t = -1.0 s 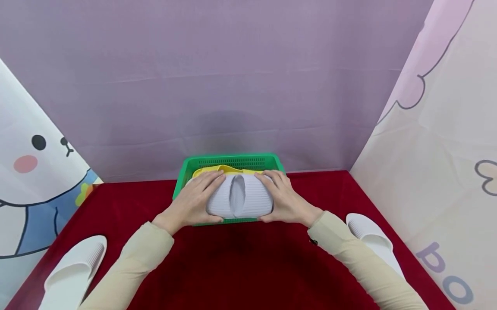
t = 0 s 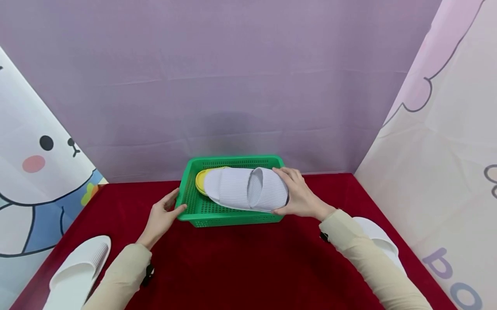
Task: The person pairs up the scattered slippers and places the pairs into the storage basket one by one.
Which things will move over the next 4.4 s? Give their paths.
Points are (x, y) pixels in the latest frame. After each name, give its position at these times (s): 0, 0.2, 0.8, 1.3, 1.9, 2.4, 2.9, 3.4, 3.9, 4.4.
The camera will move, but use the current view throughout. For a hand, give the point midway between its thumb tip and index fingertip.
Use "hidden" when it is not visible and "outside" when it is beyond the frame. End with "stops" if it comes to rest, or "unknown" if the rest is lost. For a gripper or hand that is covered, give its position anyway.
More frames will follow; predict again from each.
pair of gray-lavender slippers: (245, 189) (244, 187) (239, 186) (237, 199) stops
white slipper: (77, 276) (77, 276) (77, 276) (77, 276) (77, 276) (77, 276) (77, 276) (77, 276) (77, 276) (70, 268)
white slipper: (384, 246) (384, 246) (384, 246) (384, 246) (384, 246) (384, 246) (384, 246) (384, 246) (384, 246) (376, 257)
left hand: (180, 197) (180, 197) (180, 196) (179, 197) (179, 196) (178, 197) (154, 215) (108, 239) (92, 259) (91, 269)
right hand: (271, 190) (269, 189) (261, 186) (258, 185) (262, 186) (267, 189) (292, 198) (332, 217) (361, 235) (370, 234)

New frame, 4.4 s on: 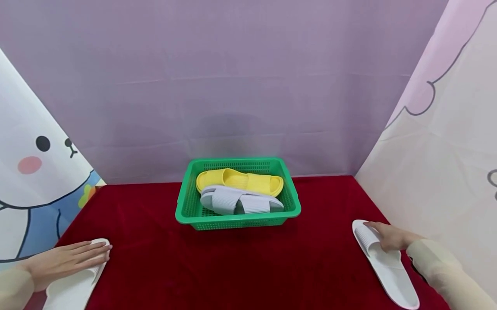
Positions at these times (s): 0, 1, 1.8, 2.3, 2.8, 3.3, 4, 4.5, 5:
white slipper: (76, 281) (97, 283) (133, 236) (150, 209) (175, 195) (191, 193) (208, 194) (223, 191) (235, 190)
white slipper: (386, 263) (391, 260) (369, 228) (358, 202) (350, 190) (344, 187) (331, 180) (317, 176) (308, 175)
left hand: (90, 274) (93, 268) (102, 235) (115, 210) (137, 198) (155, 196) (178, 194) (194, 191) (207, 189)
right hand: (372, 236) (377, 227) (363, 207) (362, 188) (356, 178) (343, 180) (334, 174) (324, 171) (315, 170)

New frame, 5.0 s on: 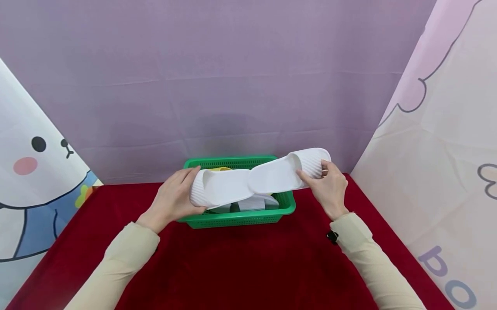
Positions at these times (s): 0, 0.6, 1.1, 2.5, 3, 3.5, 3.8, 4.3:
white slipper: (224, 187) (227, 188) (223, 189) (225, 190) (225, 191) (220, 191) (220, 196) (222, 198)
white slipper: (290, 171) (278, 173) (265, 177) (254, 180) (249, 182) (245, 185) (246, 193) (246, 196)
left hand: (202, 188) (211, 187) (214, 187) (224, 187) (226, 189) (219, 191) (221, 195) (223, 197)
right hand: (308, 167) (296, 169) (283, 172) (262, 181) (259, 185) (264, 183) (260, 198) (259, 197)

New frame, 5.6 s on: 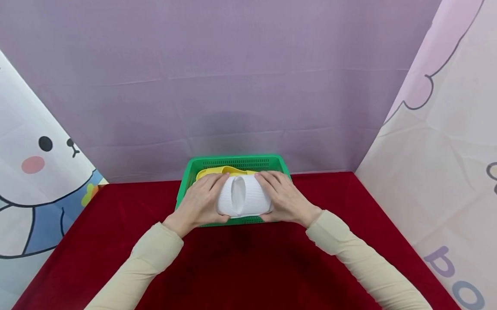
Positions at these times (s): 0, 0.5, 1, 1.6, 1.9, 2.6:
white slipper: (227, 196) (227, 198) (238, 190) (248, 186) (249, 183) (241, 167)
white slipper: (249, 195) (248, 197) (251, 190) (260, 187) (261, 182) (253, 166)
left hand: (228, 196) (228, 197) (202, 196) (181, 197) stops
right hand: (256, 197) (255, 198) (270, 191) (277, 189) (279, 184) (266, 165)

